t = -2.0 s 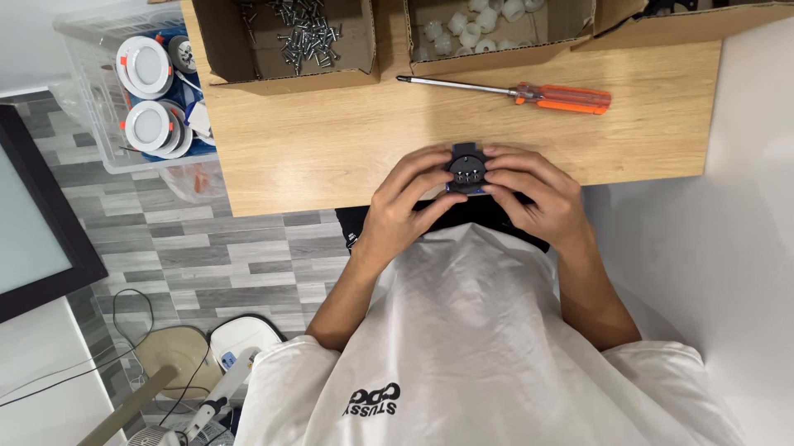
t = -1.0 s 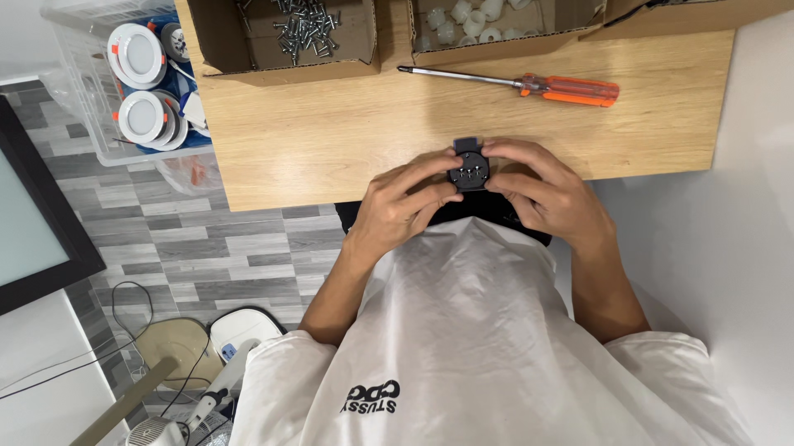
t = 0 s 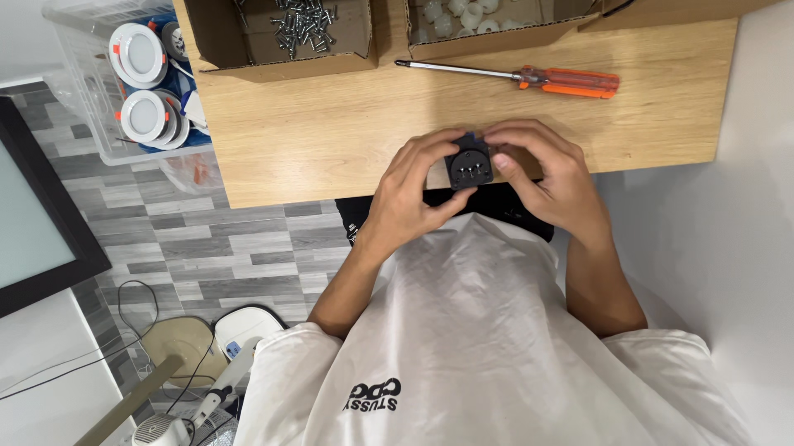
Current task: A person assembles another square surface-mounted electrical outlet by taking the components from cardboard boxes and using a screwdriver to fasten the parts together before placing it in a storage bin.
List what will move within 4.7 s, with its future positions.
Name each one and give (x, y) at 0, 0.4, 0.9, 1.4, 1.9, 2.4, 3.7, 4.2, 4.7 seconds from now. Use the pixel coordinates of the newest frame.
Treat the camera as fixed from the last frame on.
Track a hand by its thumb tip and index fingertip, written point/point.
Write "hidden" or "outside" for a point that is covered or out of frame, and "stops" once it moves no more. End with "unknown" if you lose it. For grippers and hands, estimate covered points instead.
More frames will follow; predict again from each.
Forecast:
blue and black socket module: (469, 164) (472, 163) (477, 152) (458, 141) (461, 142) (455, 152) (454, 135) (454, 135) (434, 140)
left hand: (476, 183)/(463, 145) (479, 178)/(474, 143) (481, 182)/(462, 125) (455, 170)/(440, 111) (457, 172)/(441, 117) (427, 146)/(434, 137) (460, 167)/(438, 101) (462, 165)/(439, 101) (446, 173)/(419, 110)
right hand: (497, 151)/(484, 140) (496, 146)/(483, 137) (497, 139)/(495, 133) (482, 170)/(478, 116) (479, 161)/(478, 115) (474, 171)/(470, 122) unknown

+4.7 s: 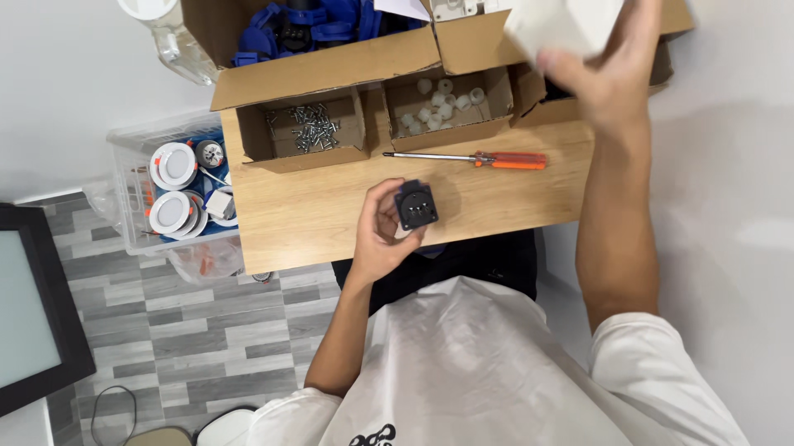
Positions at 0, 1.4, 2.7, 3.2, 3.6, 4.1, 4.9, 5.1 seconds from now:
blue and black socket module: (416, 206) (421, 214) (438, 210) (438, 209) (436, 209) (436, 207) (431, 214) (430, 213)
white square outlet housing: (564, 27) (442, 206) (444, 211) (443, 210) (431, 216) (430, 219) (422, 224) (422, 222)
left hand: (428, 230)/(403, 185) (441, 224)/(417, 191) (447, 223)/(444, 208) (445, 222)/(440, 212) (448, 228)/(437, 215) (431, 229)/(440, 212) (439, 237)/(433, 217) (448, 242)/(432, 215)
right hand: (543, 72)/outside (429, 234)/(444, 188) (435, 234)/(450, 193) (434, 232)/(448, 193) (451, 204)/(440, 149) (403, 100)/(425, 107) (467, 82)/(449, 100) (457, 87)/(444, 99)

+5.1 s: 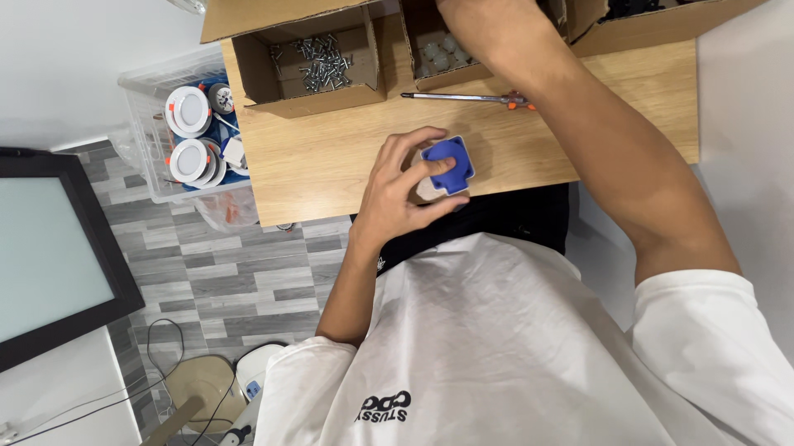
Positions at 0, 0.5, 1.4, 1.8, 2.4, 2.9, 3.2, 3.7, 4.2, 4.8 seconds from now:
blue and black socket module: (449, 165) (448, 167) (440, 160) (441, 166) (440, 170) (439, 163) (443, 167) (443, 165) (453, 181) (438, 176)
white square outlet housing: (440, 175) (440, 175) (448, 153) (447, 155) (445, 157) (448, 155) (454, 157) (454, 155) (458, 159) (446, 162)
white plastic cable gland: hidden (466, 78) (476, 172) (477, 173) (475, 174) (474, 173) (480, 178) (478, 174) (487, 175) (474, 178)
left hand: (469, 198)/(452, 167) (461, 192)/(451, 165) (473, 186)/(439, 157) (476, 185)/(440, 163) (469, 185)/(438, 171) (473, 189)/(433, 160) (477, 193)/(437, 163) (477, 190)/(438, 161) (477, 198)/(452, 181) (468, 200)/(436, 172)
right hand: (490, 8)/(473, 25) (467, 74)/(460, 64) (478, 173)/(478, 161) (476, 172)/(478, 160) (475, 174)/(478, 158) (475, 174)/(467, 183) (478, 184)/(484, 178) (479, 174)/(479, 175) (489, 178)/(486, 165) (469, 193)/(473, 165)

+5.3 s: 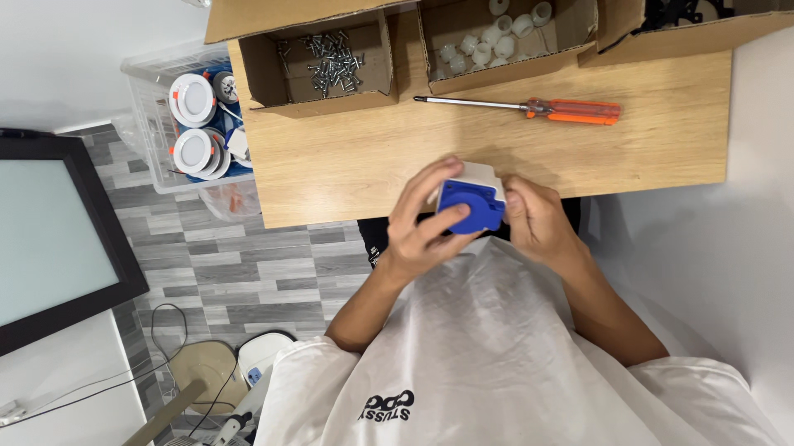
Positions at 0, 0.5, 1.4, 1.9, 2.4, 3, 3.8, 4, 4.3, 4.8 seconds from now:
blue and black socket module: (470, 208) (478, 189) (477, 179) (476, 180) (475, 180) (462, 177) stops
orange-handled screwdriver: (536, 109) (536, 109) (502, 75) (384, 42) (409, 42) (606, 100) (611, 137) (615, 131) (636, 132) (638, 117)
small silver screw: hidden hidden hidden hidden (312, 34) (384, 119) (396, 162) (399, 164) (422, 182) (484, 160)
left hand: (490, 223)/(473, 209) (501, 207)/(473, 184) (502, 199)/(479, 168) (498, 195)/(479, 165) (496, 195)/(478, 164) (401, 166)/(377, 145) (400, 164)/(395, 156) (403, 168)/(398, 162) (429, 185)/(420, 183) (493, 203)/(463, 159)
right hand: (512, 192)/(499, 209) (551, 144)/(582, 119) (554, 110)/(583, 91) (405, 58)/(406, 45) (444, 60)/(458, 39) (759, 108)/(713, 55) (764, 131)/(758, 76) (763, 121)/(763, 59) (780, 121)/(716, 81) outside/(711, 48)

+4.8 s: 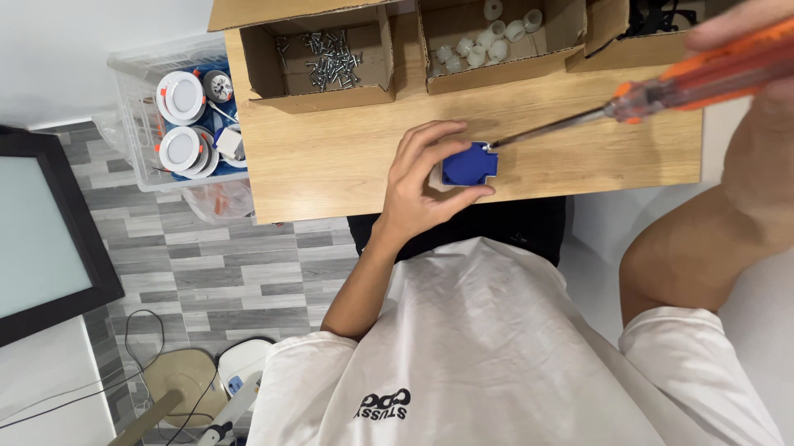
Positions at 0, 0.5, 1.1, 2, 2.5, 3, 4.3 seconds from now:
orange-handled screwdriver: (638, 102) (572, 93) (539, 99) (541, 118) (537, 116) stops
right hand: outside/(702, 41) (648, 68)/(677, 7) (543, 94)/(567, 44) (555, 126)/(565, 23) (483, 153)/(558, 40) (529, 129)/(541, 39) (463, 139)/(526, 57)

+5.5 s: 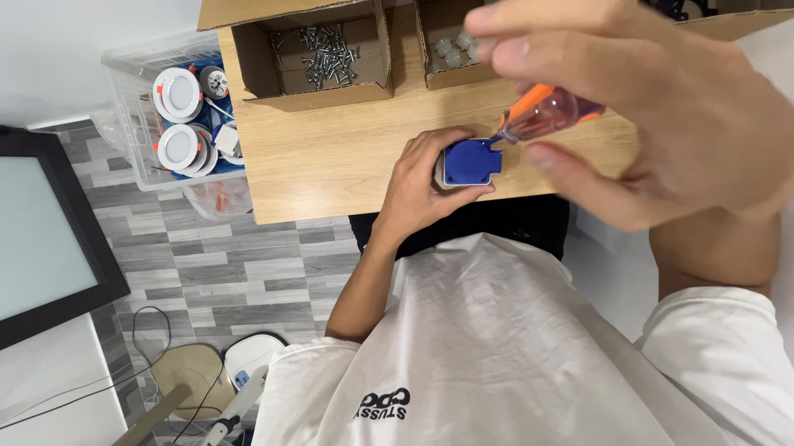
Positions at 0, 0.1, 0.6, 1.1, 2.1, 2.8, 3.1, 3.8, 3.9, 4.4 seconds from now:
orange-handled screwdriver: (522, 123) (523, 131) (531, 119) (524, 130) (516, 132) (536, 151) (520, 145) (522, 135) (527, 132) (458, 50)
right hand: (535, 129)/(506, 59) (569, 130)/(514, 76) (464, 123)/(527, 47) (568, 133)/(512, 65) (541, 127)/(506, 98) (586, 121)/(489, 135) (522, 164)/(514, 118) (508, 154)/(553, 77) (519, 152)/(553, 87) (488, 69)/(564, 22)

